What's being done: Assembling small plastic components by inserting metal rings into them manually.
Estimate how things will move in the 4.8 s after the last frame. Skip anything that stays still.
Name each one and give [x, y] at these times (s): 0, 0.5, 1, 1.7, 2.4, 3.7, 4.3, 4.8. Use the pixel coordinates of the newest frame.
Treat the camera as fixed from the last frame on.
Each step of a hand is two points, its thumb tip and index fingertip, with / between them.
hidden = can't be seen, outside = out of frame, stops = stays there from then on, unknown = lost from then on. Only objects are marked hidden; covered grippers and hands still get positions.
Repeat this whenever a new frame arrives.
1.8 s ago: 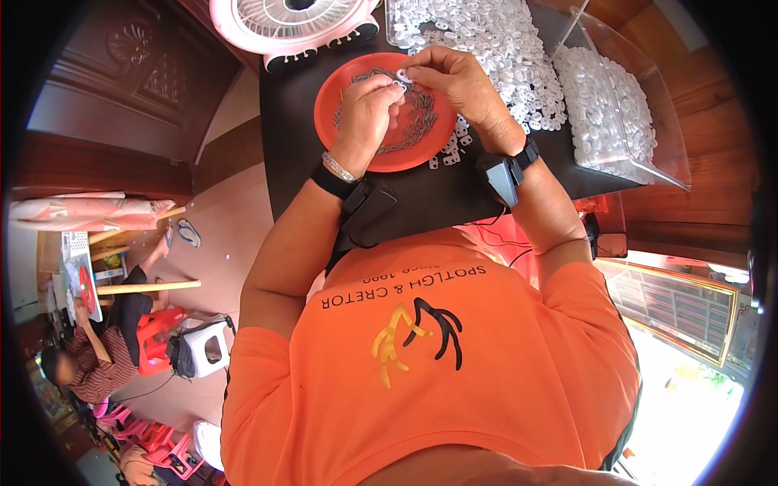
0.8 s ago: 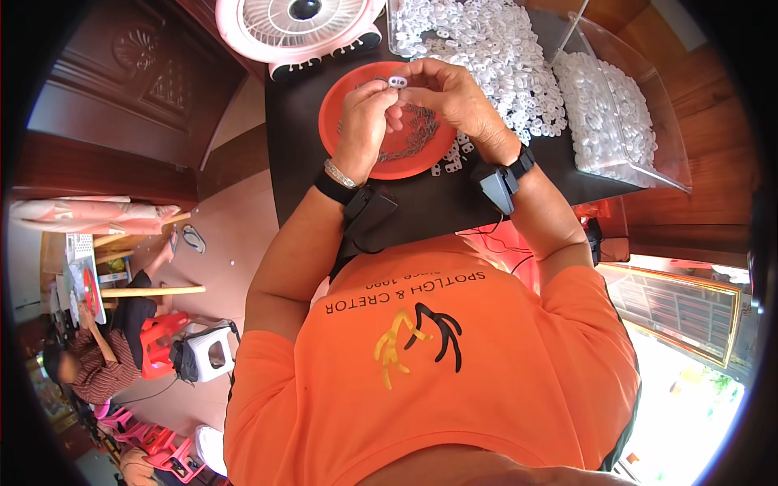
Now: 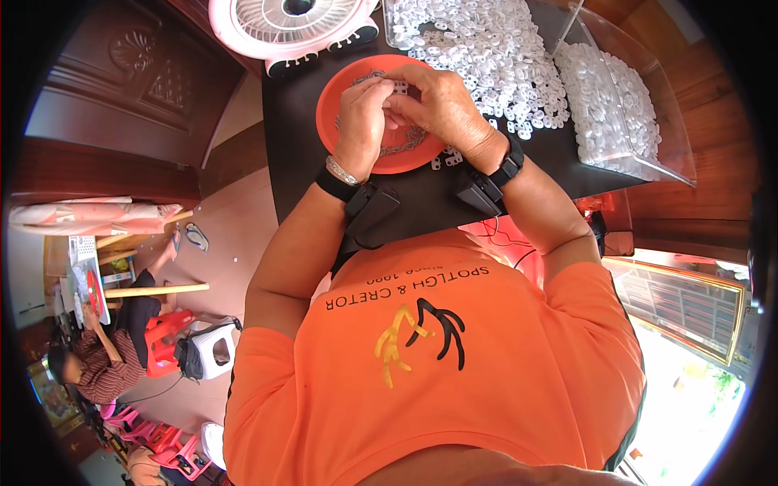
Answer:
white plastic base piece: hidden hidden hidden hidden [470, 139] [394, 70] [387, 77] [371, 71]
left hand: [384, 82]/[404, 90] [385, 85]/[405, 96] [383, 77]/[399, 84] [382, 74]/[395, 89] [388, 79]/[398, 95] [397, 78]/[409, 89] [387, 79]/[394, 93] [367, 72]/[378, 80]
right hand: [391, 102]/[392, 76] [397, 95]/[396, 85] [391, 95]/[394, 74] [649, 43]/[663, 38] [476, 143]/[481, 132] [400, 65]/[400, 59] [397, 79]/[395, 76] [395, 110]/[386, 100]

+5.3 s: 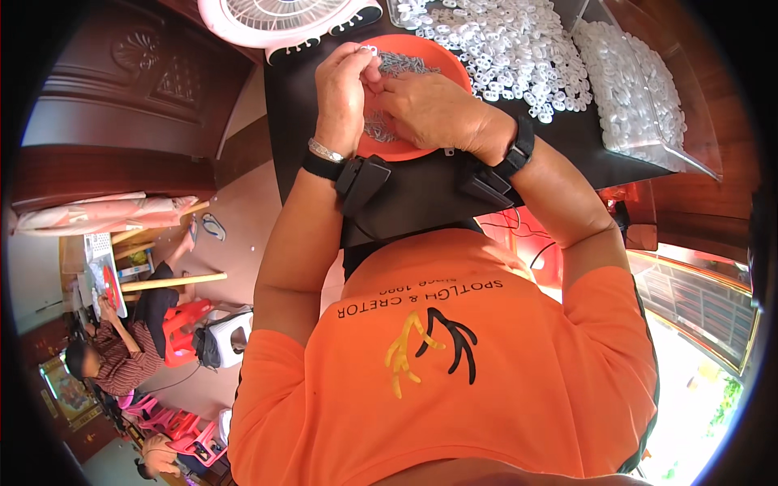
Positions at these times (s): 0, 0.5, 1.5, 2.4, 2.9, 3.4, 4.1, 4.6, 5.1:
red plastic plate of metal pins: [399, 97] [399, 97] [399, 97] [399, 97] [399, 97] [399, 97] [385, 95] [375, 93] [375, 93]
white plastic base piece: [370, 51] [370, 49] [397, 63] [401, 61] [404, 64] [374, 55] [344, 55] [374, 53] [378, 51]
small metal pin: hidden hidden hidden [403, 53] [403, 59] [376, 48] stops
left hand: [366, 50]/[376, 59] [365, 50]/[377, 60] [395, 61]/[401, 77] [398, 62]/[404, 77] [402, 66]/[407, 79] [374, 56]/[380, 68] [343, 57]/[350, 64] [371, 53]/[379, 63] [375, 51]/[384, 63]
right hand: [398, 121]/[387, 109] [406, 58]/[396, 49] [401, 43]/[408, 56] [401, 42]/[409, 59] [399, 50]/[407, 65] [453, 16]/[458, 14] [465, 39]/[459, 36] [440, 31]/[441, 29] [443, 21]/[440, 14]

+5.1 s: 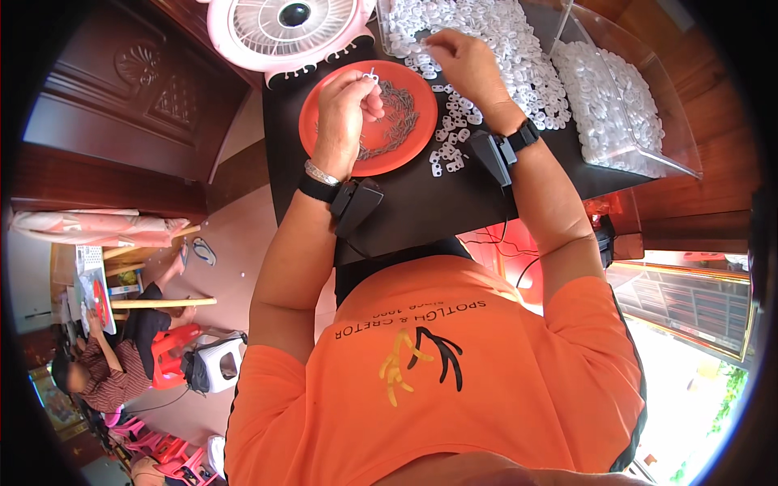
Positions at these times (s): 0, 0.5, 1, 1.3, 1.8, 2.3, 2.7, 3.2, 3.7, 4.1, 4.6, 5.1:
white plastic base piece: [371, 78] [374, 80] [376, 81] [387, 84] [381, 81] [386, 86] [382, 83] [381, 86] [387, 89] [387, 90] hidden hidden
small metal pin: [372, 72] [375, 74] [378, 75] [388, 76] hidden hidden hidden hidden hidden hidden hidden hidden
white plastic cap piece: hidden hidden hidden [399, 69] [388, 74] [390, 73] [384, 78] [382, 85] [389, 87] [388, 88] hidden hidden
right hand: [430, 50]/[428, 43] [433, 71]/[426, 65] [436, 74]/[431, 67] [403, 69]/[395, 62] [398, 74]/[394, 72] [399, 69]/[393, 66] [391, 85]/[389, 79] [389, 104]/[387, 83] [381, 102]/[384, 86] [382, 96]/[382, 85] [587, 1]/outside [442, 82]/[440, 80]

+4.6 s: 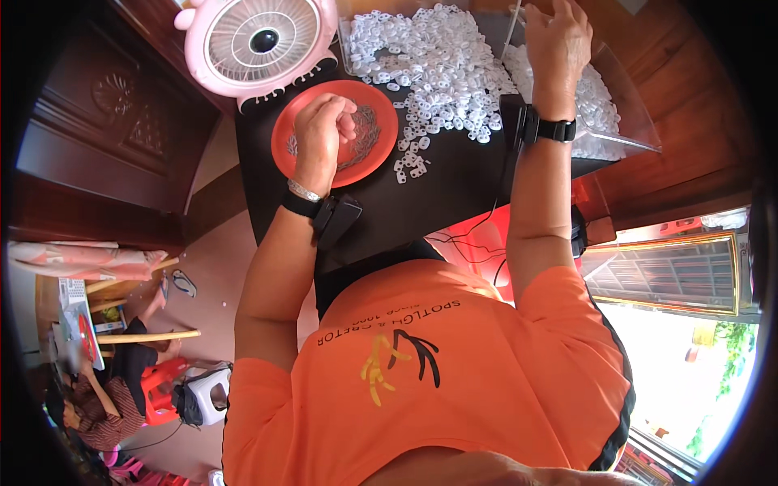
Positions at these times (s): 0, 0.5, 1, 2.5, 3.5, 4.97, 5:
left hand: [337, 99]/[352, 109] [336, 98]/[349, 110] [346, 102]/[356, 110] [331, 100]/[335, 118] [347, 104]/[354, 113] [344, 107]/[342, 126] [344, 107]/[342, 125]
right hand: [528, 3]/outside [401, 97]/[399, 95] [349, 95]/[347, 94] [348, 108]/[344, 103] [351, 94]/[351, 92] [355, 99]/[346, 92] [355, 99]/[346, 92]

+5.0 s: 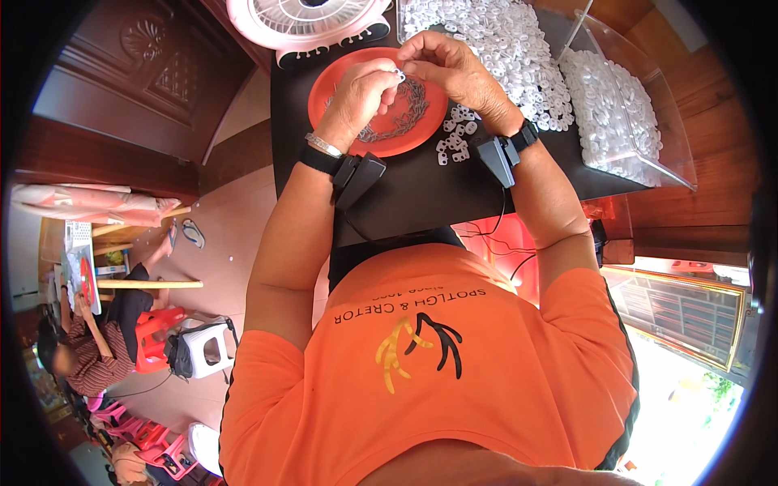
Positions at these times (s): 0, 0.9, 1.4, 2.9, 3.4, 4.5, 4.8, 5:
white plastic base piece: [399, 77] [392, 71] [393, 71] [387, 63] [398, 74] [390, 68] stops
left hand: [395, 75]/[390, 93] [391, 71]/[388, 89] [392, 72]/[391, 89] [383, 65]/[393, 76] [393, 76]/[397, 88] [388, 73]/[398, 81] stops
right hand: [408, 68]/[400, 59] [456, 43]/[458, 42] [446, 63]/[445, 58] [399, 64]/[397, 65] [408, 54]/[404, 55] [398, 69]/[389, 62] [398, 78]/[386, 59] [397, 79]/[385, 59]

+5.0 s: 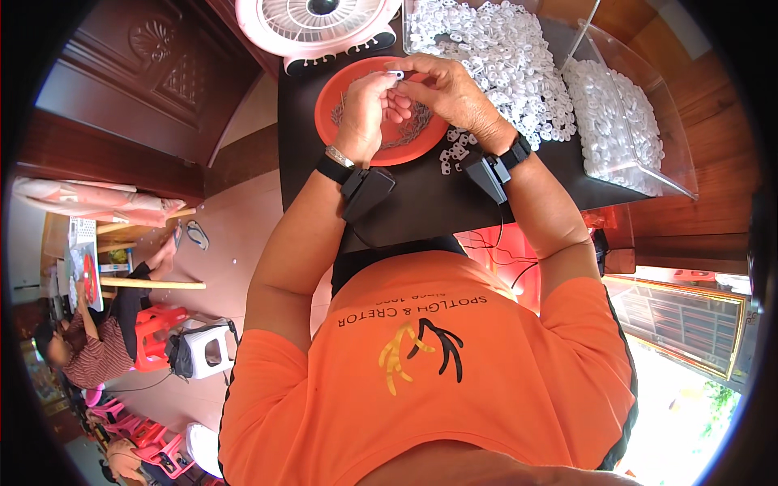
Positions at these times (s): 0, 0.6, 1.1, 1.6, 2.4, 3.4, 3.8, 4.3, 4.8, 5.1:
left hand: [388, 78]/[402, 87] [387, 78]/[409, 90] [387, 77]/[409, 89] [386, 73]/[405, 79] [391, 69]/[397, 83] [384, 67]/[389, 83] [385, 70]/[391, 87] [385, 73]/[385, 93] [389, 76]/[384, 97] [384, 71]/[388, 89]
right hand: [403, 89]/[391, 69] [397, 91]/[394, 75] [397, 89]/[396, 75] [395, 92]/[399, 70] [399, 85]/[403, 83] [401, 89]/[404, 101] [401, 92]/[404, 103] [402, 90]/[404, 101] [403, 87]/[403, 98] [396, 89]/[396, 82]

